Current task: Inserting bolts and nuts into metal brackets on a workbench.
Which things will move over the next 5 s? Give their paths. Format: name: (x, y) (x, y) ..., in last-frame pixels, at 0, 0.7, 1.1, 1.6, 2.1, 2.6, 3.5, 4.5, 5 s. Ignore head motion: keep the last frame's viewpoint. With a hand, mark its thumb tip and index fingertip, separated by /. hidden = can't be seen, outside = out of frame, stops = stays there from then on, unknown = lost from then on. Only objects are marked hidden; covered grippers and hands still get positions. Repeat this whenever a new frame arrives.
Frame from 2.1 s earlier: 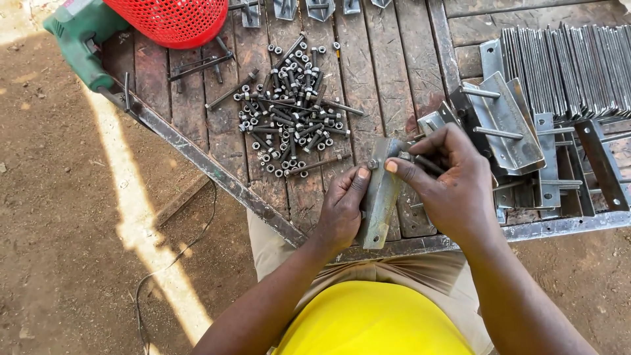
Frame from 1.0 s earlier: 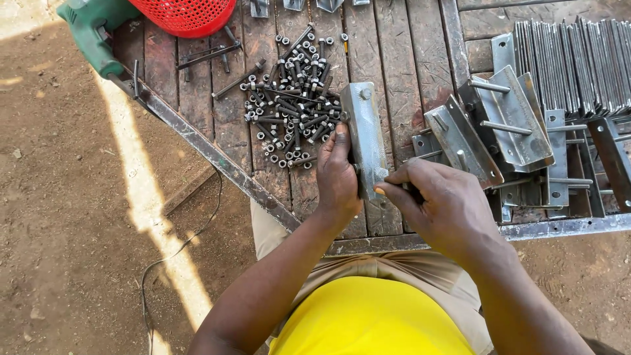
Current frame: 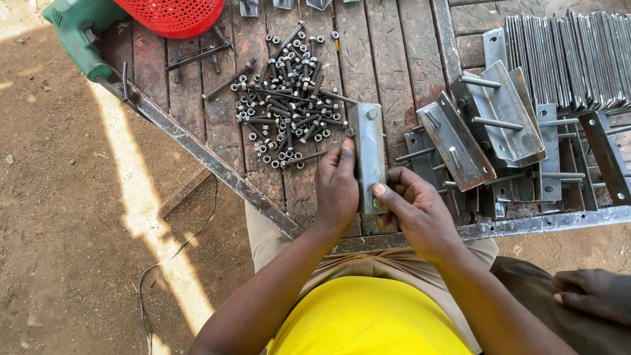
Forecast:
galvanized angle bracket: (368, 158) (388, 152) outside outside outside outside hidden hidden hidden
left hand: (349, 142)/(368, 162) (356, 159)/(365, 162) (358, 157)/(362, 162) (363, 161)/(366, 167) (361, 160)/(367, 161) (305, 143)/(318, 126) (319, 135)/(307, 134) (322, 128)/(322, 128) (329, 128)/(329, 125)
right hand: (382, 188)/(375, 186) (397, 179)/(396, 177) outside outside unknown

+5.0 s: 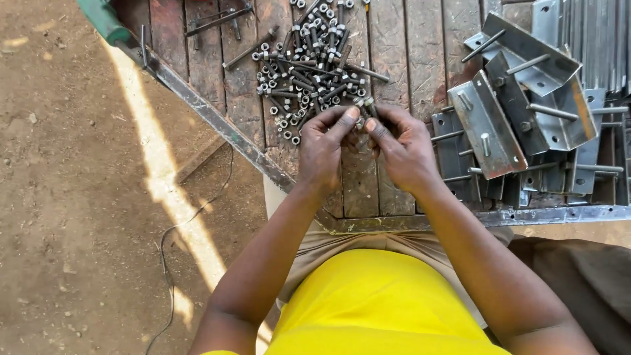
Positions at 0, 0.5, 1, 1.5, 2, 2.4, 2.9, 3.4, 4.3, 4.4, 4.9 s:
rusty angle bracket: (487, 124) (487, 124) (487, 124) (487, 124) (487, 124) (487, 124) (487, 124) (487, 124) (485, 115) (486, 120) (510, 133)
pair of hex bolts: (364, 112) (372, 135) (371, 130) (343, 159) (360, 130) (369, 128) (370, 140) (392, 140) (507, 145) (534, 138) (565, 125)
left hand: (360, 110)/(359, 107) (365, 117)/(364, 129) (294, 96)/(371, 77) (293, 95)/(376, 79) (304, 96)/(383, 87) (312, 97)/(388, 91) (336, 118)/(378, 104) (387, 101)/(390, 98) (431, 101)/(470, 67) (436, 91)/(471, 70) (460, 116)/(468, 130)
right hand: (375, 121)/(369, 113) (375, 136)/(369, 146) (373, 141)/(366, 147) (358, 156)/(352, 164) (370, 140)/(363, 148) (377, 139)/(371, 149) (373, 142)/(377, 142) (390, 145)/(391, 143) (507, 157)/(499, 158) (532, 150)/(524, 150) (563, 128)/(556, 135)

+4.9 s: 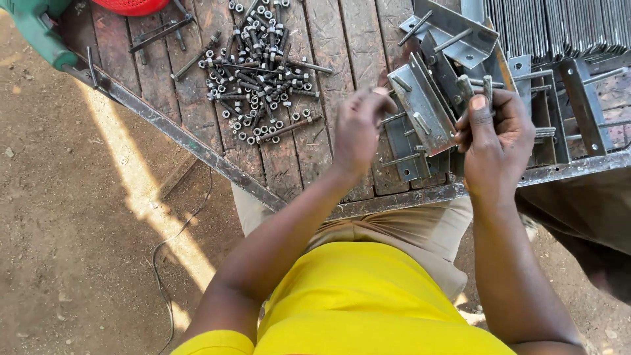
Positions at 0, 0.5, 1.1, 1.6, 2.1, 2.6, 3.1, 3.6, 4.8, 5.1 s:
rusty angle bracket: (426, 105) (414, 105) (329, 152) (307, 160) (287, 142) (302, 131) (308, 117) (323, 109) (367, 1) outside
pair of hex bolts: (477, 91) (459, 100) (353, 96) (322, 97) hidden hidden hidden hidden hidden hidden
left hand: (387, 95)/(396, 107) (419, 105)/(411, 120) (341, 143)/(332, 159) (323, 153)/(327, 157) (299, 127)/(296, 151) (315, 121)/(318, 143) (317, 116)/(324, 137) (322, 104)/(329, 118) (310, 129)/(315, 135) (311, 130)/(316, 135)
right hand: (476, 94)/(472, 102) (464, 109)/(455, 110) (361, 100)/(363, 91) (321, 106)/(318, 80) (349, 182)/(339, 143) (353, 156)/(341, 132) (359, 152)/(360, 151) (361, 114)/(354, 104) unknown

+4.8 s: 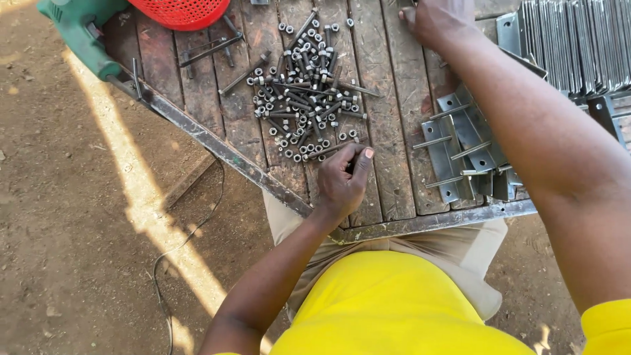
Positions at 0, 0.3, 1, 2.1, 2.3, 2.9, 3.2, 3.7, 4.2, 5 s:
rusty angle bracket: (430, 37) (432, 19) (436, 38) (436, 38) (436, 38) (436, 38) hidden hidden hidden hidden
grey steel angle bracket: (443, 160) (443, 160) (443, 160) (400, 183) (422, 185) stops
wide steel angle bracket with bolts: (523, 64) (523, 64) (518, 48) hidden hidden hidden hidden hidden hidden hidden
dark hex bolt: hidden hidden hidden hidden hidden (355, 127) (378, 134) (361, 161) (363, 178) (384, 189)
dark hex bolt: hidden hidden hidden hidden hidden (309, 124) (355, 140) (333, 152) (340, 144) (389, 159)
left hand: (367, 152)/(368, 157) (367, 153)/(369, 158) (376, 155)/(382, 157) (326, 112)/(322, 113) (325, 110)/(322, 107) (311, 124)/(319, 117) (353, 139)/(359, 134) (322, 132)/(338, 152) (329, 122)/(358, 130) (382, 123)/(387, 123)

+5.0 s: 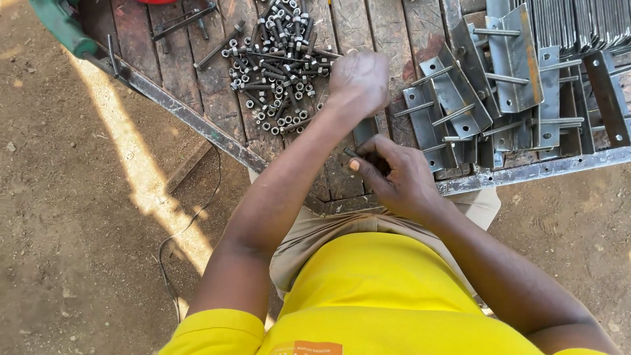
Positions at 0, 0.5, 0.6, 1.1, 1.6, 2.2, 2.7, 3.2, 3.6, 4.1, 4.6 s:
grey steel angle bracket: (365, 128) (365, 128) (365, 139) (364, 126) (363, 131) (350, 108) (360, 113) (359, 103) (341, 95) (347, 98) (349, 96)
dark hex bolt: (354, 155) (392, 105) (400, 103) (395, 92) (394, 94) (365, 56) (367, 64) (368, 54) (348, 48) (358, 53) (356, 59)
dark hex bolt: (357, 123) (386, 132) (391, 133) hidden hidden hidden hidden (401, 113) (374, 147) (372, 149) (354, 154)
left hand: (358, 91)/(364, 90) (353, 119)/(343, 126) (379, 129)/(364, 137) (350, 101)/(360, 114) (352, 117)/(367, 116) (346, 96)/(364, 91) (350, 104)/(367, 94) (343, 97)/(363, 87) (328, 97)/(344, 95) (329, 100)/(345, 101) (331, 100)/(347, 103)
right hand: (352, 163)/(361, 158) (403, 109)/(400, 102) (403, 106)/(404, 98) (416, 96)/(410, 91) (389, 91)/(412, 88) (375, 144)/(380, 143) (380, 151)/(385, 138) (406, 127)/(404, 120) (397, 144)/(396, 142) (382, 149)/(386, 141) (353, 152)/(372, 139)

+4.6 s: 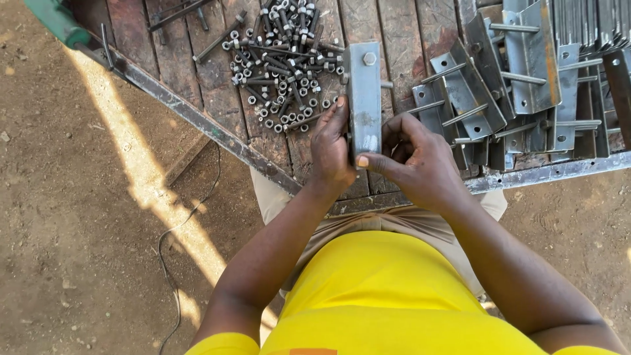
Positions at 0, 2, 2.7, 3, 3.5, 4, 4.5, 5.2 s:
grey steel angle bracket: (365, 104) hidden outside outside hidden hidden hidden hidden
thin flat metal plate with bolts: (279, 50) (279, 50) (283, 49) (291, 22) (352, 64) (390, 95) (387, 95) (391, 108)
left hand: (341, 102)/(357, 105) (369, 129)/(381, 134) (294, 91)/(295, 93) (279, 84)/(274, 76) (317, 50)/(323, 57) (364, 72)/(364, 97) (361, 71)/(350, 102) (333, 65)/(365, 101)
right hand: (363, 157)/(383, 143) outside (306, 61)/(309, 46) (323, 44)/(327, 42) (392, 70)/(382, 82) (428, 46)/(396, 76) (421, 50)/(414, 78) (404, 117)/(410, 111)

